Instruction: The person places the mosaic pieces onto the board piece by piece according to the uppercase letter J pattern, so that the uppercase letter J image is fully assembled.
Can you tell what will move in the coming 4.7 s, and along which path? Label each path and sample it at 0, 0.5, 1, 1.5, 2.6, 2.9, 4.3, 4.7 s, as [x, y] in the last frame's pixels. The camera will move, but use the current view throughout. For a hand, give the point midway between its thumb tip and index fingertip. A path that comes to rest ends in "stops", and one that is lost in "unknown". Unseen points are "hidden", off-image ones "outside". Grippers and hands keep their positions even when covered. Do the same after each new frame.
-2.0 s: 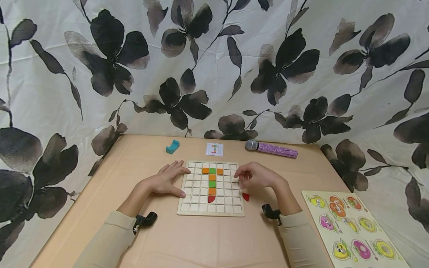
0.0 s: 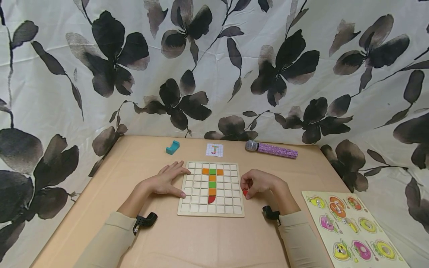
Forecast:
red quarter-circle mosaic piece: [245, 192] [245, 188] [239, 182] [229, 176] [209, 184] [207, 188] [204, 198] [204, 199]
right hand: [245, 195] [244, 191] [238, 185] [227, 177] [206, 185] [204, 188] [200, 198] [200, 200]

